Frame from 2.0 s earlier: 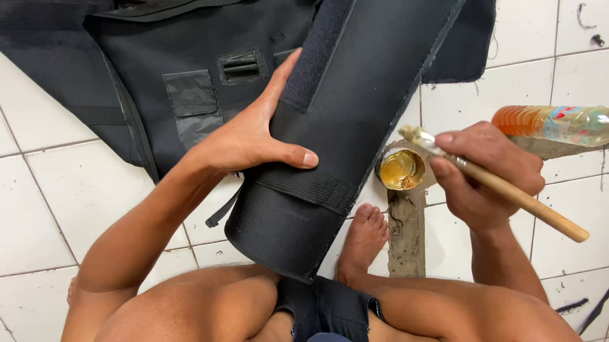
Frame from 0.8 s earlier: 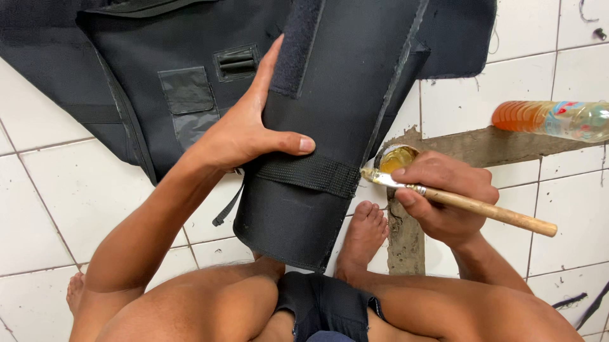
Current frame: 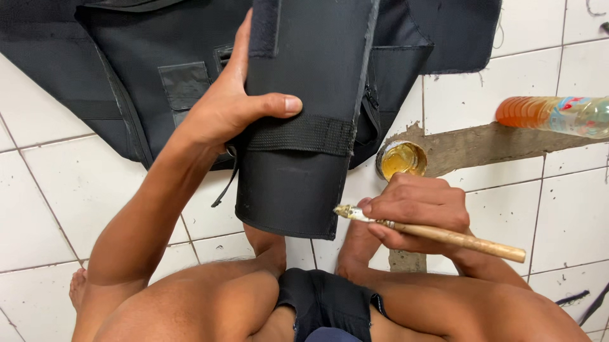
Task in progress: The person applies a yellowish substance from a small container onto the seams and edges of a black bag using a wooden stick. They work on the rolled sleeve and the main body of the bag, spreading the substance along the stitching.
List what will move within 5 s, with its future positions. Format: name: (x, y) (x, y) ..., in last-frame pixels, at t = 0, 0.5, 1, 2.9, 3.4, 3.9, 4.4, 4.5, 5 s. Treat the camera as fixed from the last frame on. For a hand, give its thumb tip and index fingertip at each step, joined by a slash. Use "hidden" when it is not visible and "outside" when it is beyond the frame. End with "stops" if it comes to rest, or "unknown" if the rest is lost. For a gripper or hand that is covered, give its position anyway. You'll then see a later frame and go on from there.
black rolled fabric sleeve: (304, 100) (289, 96) (303, 102) hidden hidden (14, 141) (19, 134) (31, 131) (31, 131)
wooden-handled brush: (430, 233) (430, 250) (444, 203) hidden (454, 163) (432, 156) (453, 145) (448, 142) (419, 165)
left hand: (295, 107)/(259, 13) (281, 84)/outside (291, 129)/(264, 27) unknown
right hand: (367, 228)/(365, 217) (366, 250)/(361, 242) (389, 193)/(392, 189) unknown

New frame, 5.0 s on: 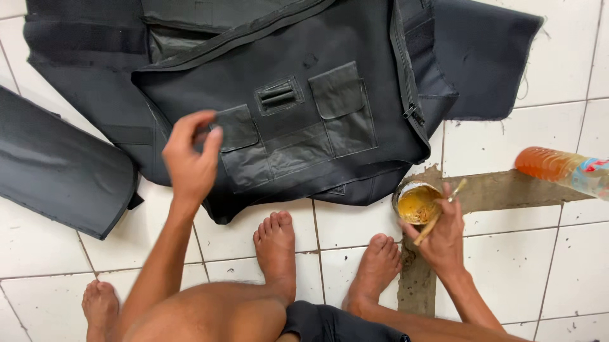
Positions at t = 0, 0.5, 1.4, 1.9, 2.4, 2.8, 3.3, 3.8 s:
wooden-handled brush: (440, 213) (456, 208) outside (558, 165) (554, 71) (516, 121) (487, 189) (485, 167)
small can of yellow glue: (418, 203) (439, 196) (463, 178) (463, 178) (463, 178) (463, 178) (463, 179) (458, 169)
black zippered bag panel with pockets: (284, 112) (285, 110) (342, 95) (376, 86) (367, 81) (325, 56) (325, 56) (325, 65)
left hand: (218, 133)/(213, 118) (246, 32)/(239, 25) unknown
right hand: (400, 221)/(433, 206) (423, 219)/(455, 198) (568, 188)/outside (513, 160)/(559, 157) (520, 75)/(559, 65) (480, 123)/(515, 111) (446, 195)/(483, 188) (438, 192)/(480, 167)

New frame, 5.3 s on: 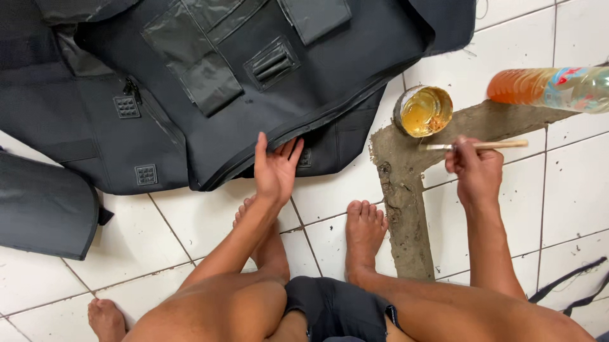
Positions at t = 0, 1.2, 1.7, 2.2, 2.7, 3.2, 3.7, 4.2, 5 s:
wooden-handled brush: (476, 145) (471, 134) (482, 133) (492, 146) (462, 236) (453, 230) (486, 212) (443, 235) (485, 231)
black zippered bag panel with pockets: (259, 59) (229, 56) (232, 65) (226, 64) (255, 84) (259, 87) stops
left hand: (262, 140)/(278, 132) (142, 133)/(170, 103) (289, 125)/(315, 129) (272, 113)/(325, 126) (332, 127)/(325, 173) (340, 130)/(330, 166) (339, 135)/(362, 151) (345, 136)/(329, 170) (350, 139)/(331, 176)
right hand: (467, 141)/(462, 146) (480, 131)/(461, 124) (484, 128)/(461, 125) (508, 138)/(492, 144) (428, 211)/(437, 196) (420, 194)/(427, 184) (446, 181)/(448, 168) (412, 198)/(411, 187) (447, 185)/(448, 176)

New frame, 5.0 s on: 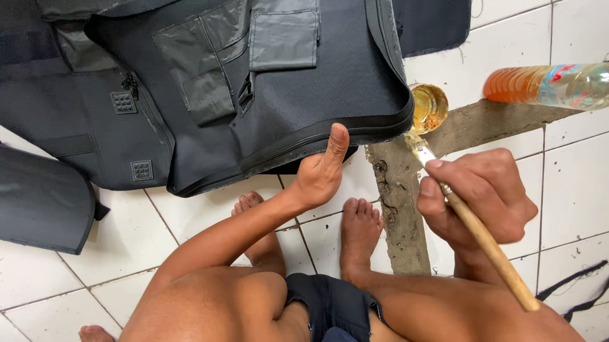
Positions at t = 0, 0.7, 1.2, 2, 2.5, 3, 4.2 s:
wooden-handled brush: (471, 220) (488, 211) (459, 226) (447, 231) (412, 206) (434, 204) (482, 190)
left hand: (342, 133)/(323, 170) (344, 136)/(326, 171) (354, 132)/(332, 174) (355, 131)/(334, 172) (357, 127)/(337, 167) (359, 128)/(338, 167) (354, 131)/(335, 169)
right hand: (434, 175)/(436, 165) (439, 173)/(439, 163) (428, 178)/(430, 167) (411, 193)/(412, 183) (395, 185)/(381, 192) (416, 172)/(409, 177) (446, 152)/(445, 163)

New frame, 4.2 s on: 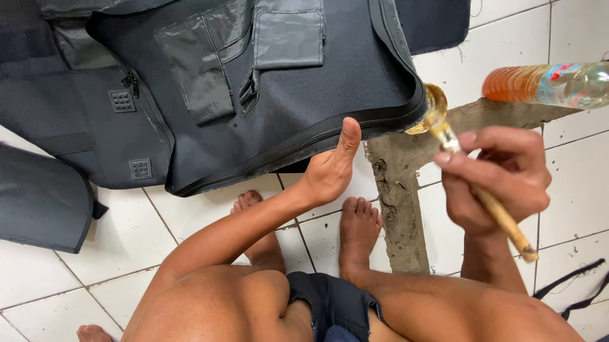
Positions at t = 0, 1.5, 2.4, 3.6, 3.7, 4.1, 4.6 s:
wooden-handled brush: (481, 188) (462, 161) (409, 203) (405, 201) (415, 198) (431, 198) (446, 197)
left hand: (354, 130)/(334, 168) (327, 134)/(388, 141) (331, 138)/(377, 143) (334, 140)/(373, 143) (333, 138)/(376, 142) (334, 131)/(387, 137) (336, 131)/(388, 135)
right hand: (445, 150)/(444, 161) (443, 144)/(437, 143) (388, 183)/(391, 176) (385, 182)/(388, 176) (393, 177)/(398, 172) (411, 175)/(415, 167) (420, 177)/(429, 165)

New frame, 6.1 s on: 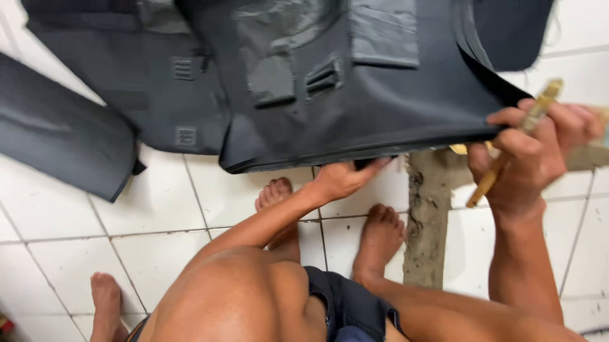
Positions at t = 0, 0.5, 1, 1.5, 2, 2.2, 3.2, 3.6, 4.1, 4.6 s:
wooden-handled brush: (514, 143) (505, 122) (495, 188) (498, 173) (517, 171) (516, 170) (462, 203) (481, 195) (453, 197) (467, 196)
black zippered bag panel with pockets: (328, 71) (329, 61) (335, 54) (337, 50) (345, 47) (341, 43) (340, 59) stops
left hand: (381, 164)/(378, 157) (342, 143)/(362, 158) (376, 128)/(409, 122) (390, 116)/(419, 108) (409, 94)/(441, 95) (390, 104)/(433, 106) (388, 131)/(426, 133) (388, 132)/(425, 132) (384, 135)/(422, 138) (385, 136)/(424, 138)
right hand: (475, 156)/(503, 149) (486, 122)/(495, 124) (489, 161)/(490, 154) (478, 149)/(480, 145) (492, 161)/(487, 159) (491, 164)/(482, 161) (439, 173)/(444, 162) (462, 166)/(466, 153) (433, 169)/(436, 159) (446, 169)/(450, 157)

